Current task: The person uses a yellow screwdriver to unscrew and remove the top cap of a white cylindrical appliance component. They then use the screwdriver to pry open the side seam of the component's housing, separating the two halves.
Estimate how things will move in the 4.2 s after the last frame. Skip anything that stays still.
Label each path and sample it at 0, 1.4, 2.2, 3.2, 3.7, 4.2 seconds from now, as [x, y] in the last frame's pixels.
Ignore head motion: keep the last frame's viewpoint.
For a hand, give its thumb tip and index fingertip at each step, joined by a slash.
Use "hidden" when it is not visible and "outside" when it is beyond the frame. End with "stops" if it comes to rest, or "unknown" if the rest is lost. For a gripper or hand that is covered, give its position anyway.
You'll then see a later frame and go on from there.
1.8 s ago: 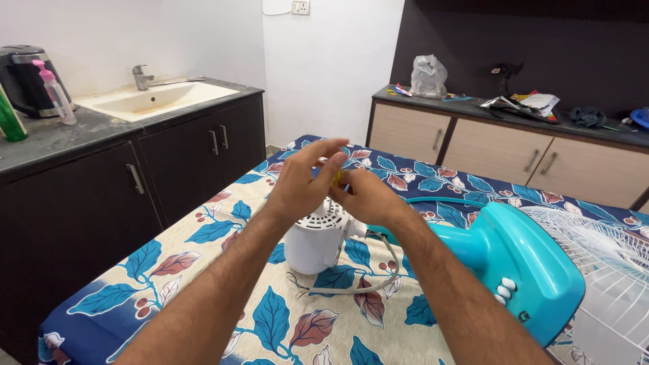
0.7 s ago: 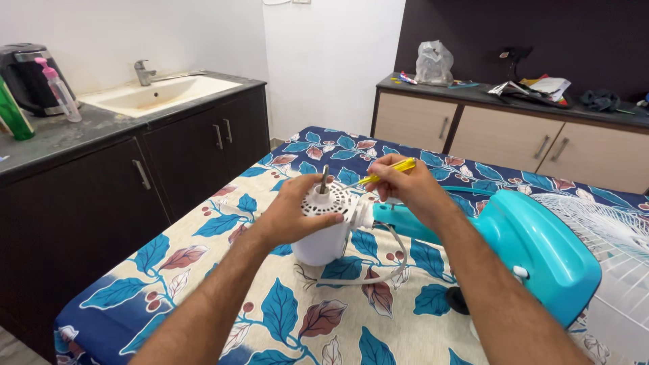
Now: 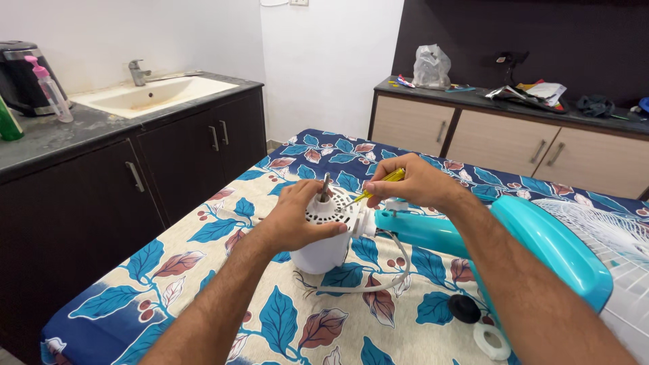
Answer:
yellow screwdriver: [377, 186] [368, 200] [368, 203] [352, 186] [362, 201] [372, 195]
left hand: [345, 233]/[324, 190] [328, 207]/[333, 179] [332, 203]/[332, 201] [325, 211]/[338, 206] [323, 209]/[335, 206] [334, 212]/[338, 205]
right hand: [368, 190]/[374, 193] [373, 206]/[370, 194] [371, 213]/[385, 206] [357, 194]/[355, 184] [370, 208]/[373, 200] [373, 200]/[372, 189]

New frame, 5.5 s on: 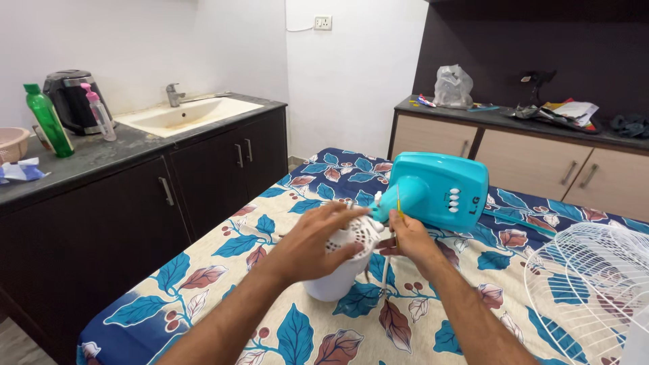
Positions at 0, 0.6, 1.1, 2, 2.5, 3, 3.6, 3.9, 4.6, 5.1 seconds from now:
yellow screwdriver: [400, 211] [379, 185] [343, 194] [333, 191] [328, 192] [324, 200] [328, 193] [327, 180] [325, 181] [330, 188]
left hand: [359, 251]/[361, 210] [346, 257]/[314, 212] [352, 261]/[317, 216] [352, 261]/[317, 215] [310, 205]/[318, 199] [331, 172]/[337, 166] [332, 173]/[336, 166] [341, 177]/[327, 174] [335, 179]/[325, 174] [329, 188]/[323, 163]
right hand: [393, 212]/[381, 225] [381, 194]/[385, 190] [332, 202]/[338, 195] [322, 195]/[338, 193] [318, 193]/[332, 189] [320, 193]/[328, 195] [320, 201]/[323, 198] [324, 204]/[324, 201] [320, 212]/[321, 210] [325, 204]/[329, 191]

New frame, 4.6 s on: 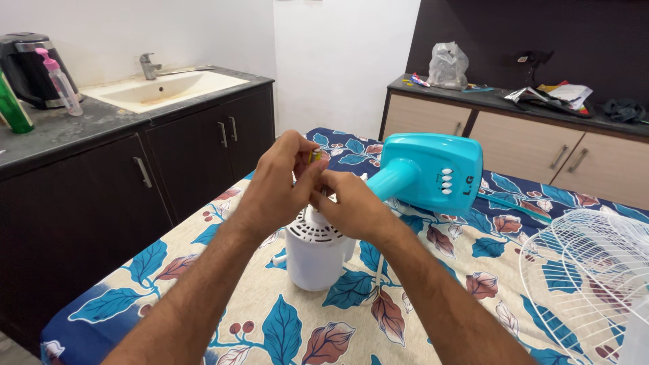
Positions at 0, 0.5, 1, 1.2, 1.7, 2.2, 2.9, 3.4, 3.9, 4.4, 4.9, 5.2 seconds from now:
yellow screwdriver: [315, 164] [321, 172] [332, 180] [350, 199] [382, 216] [379, 216] [380, 217] [357, 230] [352, 222] [354, 236] [358, 232] [361, 228]
teal table fan body with white motor housing: [316, 251] [316, 251] [339, 245] [345, 247] [353, 244] [350, 246] [351, 247] [351, 250] [348, 251] [351, 256] stops
left hand: [327, 161]/[316, 156] [320, 172]/[313, 143] [353, 268]/[330, 207] [360, 281]/[335, 209] [363, 285]/[341, 213] [362, 287]/[339, 216] [362, 288]/[339, 215] [360, 288]/[337, 217] [360, 287]/[336, 217] [363, 290]/[341, 218] [364, 292]/[342, 220] [368, 291]/[345, 218]
right hand: [310, 198]/[311, 196] [316, 189]/[320, 175] [324, 203]/[336, 194] [343, 219]/[343, 210] [360, 239]/[376, 226] [367, 239]/[363, 223] [352, 236]/[375, 225] [359, 228]/[383, 223] [358, 234]/[359, 209] [350, 232]/[386, 225] [369, 241]/[380, 217] [368, 244]/[384, 221]

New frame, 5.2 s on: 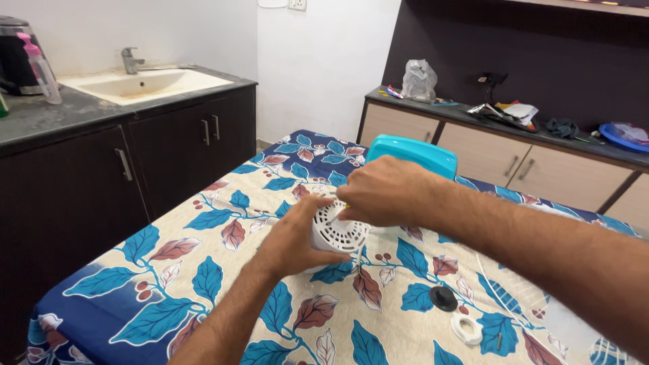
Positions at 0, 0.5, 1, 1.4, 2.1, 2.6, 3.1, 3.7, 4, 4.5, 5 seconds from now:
yellow screwdriver: [345, 208] [341, 210] [339, 211] [341, 211] [334, 214] stops
right hand: [350, 221]/[364, 203] [345, 219]/[338, 197] [345, 219]/[320, 198] [348, 223]/[327, 201] [342, 207]/[325, 194] [343, 222]/[351, 204] [354, 214]/[346, 199] [341, 211]/[319, 202] [350, 209]/[345, 197] [342, 211]/[319, 198] [342, 220]/[334, 203]

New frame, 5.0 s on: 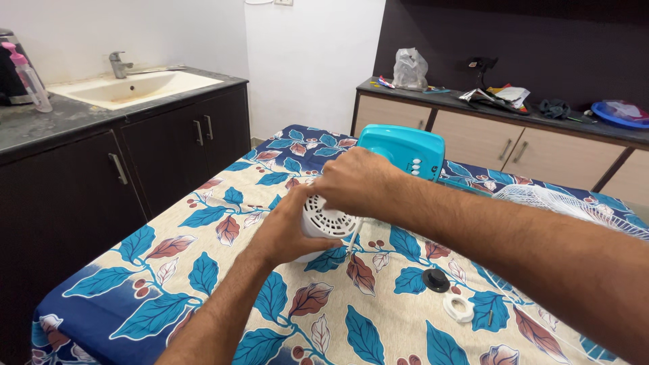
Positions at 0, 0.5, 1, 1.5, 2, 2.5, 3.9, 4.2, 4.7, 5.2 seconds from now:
yellow screwdriver: [327, 204] [331, 200] [327, 202] [327, 201] [330, 196] [346, 185] [331, 182] stops
teal table fan body with white motor housing: [329, 220] [329, 220] [330, 222] [328, 220] [327, 220] [317, 222] [308, 215] stops
left hand: [339, 247]/[321, 191] [339, 247]/[320, 190] [340, 248]/[321, 191] [339, 246]/[319, 193] [338, 247]/[317, 190] [316, 205]/[314, 194] [308, 198]/[307, 194] [306, 198]/[304, 191] [308, 195]/[301, 196] [307, 185]/[300, 184]
right hand: [333, 209]/[324, 193] [343, 202]/[338, 190] [329, 199]/[308, 188] [334, 200]/[313, 190] [345, 200]/[329, 183] [328, 186]/[330, 186] [319, 174]/[327, 183] [319, 175]/[325, 181] [318, 173]/[325, 180] [317, 171]/[322, 173]

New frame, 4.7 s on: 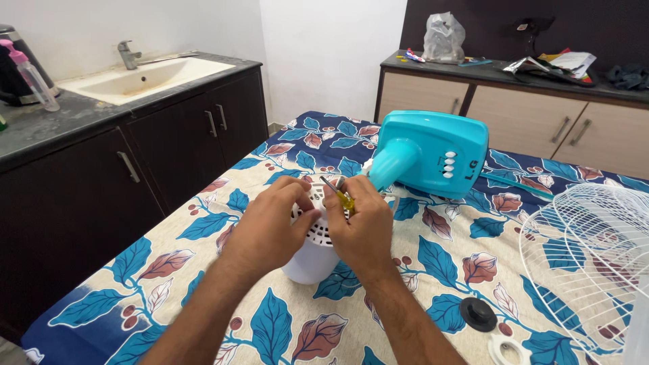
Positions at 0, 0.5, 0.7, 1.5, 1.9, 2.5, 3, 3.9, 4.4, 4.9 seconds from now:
yellow screwdriver: [343, 198] [343, 198] [353, 193] [387, 200] [436, 164] [384, 135] [333, 158] [321, 151] [300, 145] [311, 166]
left hand: [315, 215]/[307, 215] [314, 203]/[306, 200] [319, 181]/[314, 182] [312, 197]/[303, 185] [320, 219]/[300, 192] [350, 240]/[297, 184] [347, 241]/[297, 185] [344, 241]/[296, 185] [332, 234]/[299, 183] [312, 133]/[317, 127]
right hand: [326, 189]/[336, 196] [326, 187]/[333, 188] [328, 197]/[344, 156] [373, 206]/[384, 221] [425, 181]/[426, 164] [387, 130]/[385, 129] [326, 149]/[331, 149] [314, 148]/[313, 138] [292, 150]/[298, 137] [305, 146]/[304, 160]

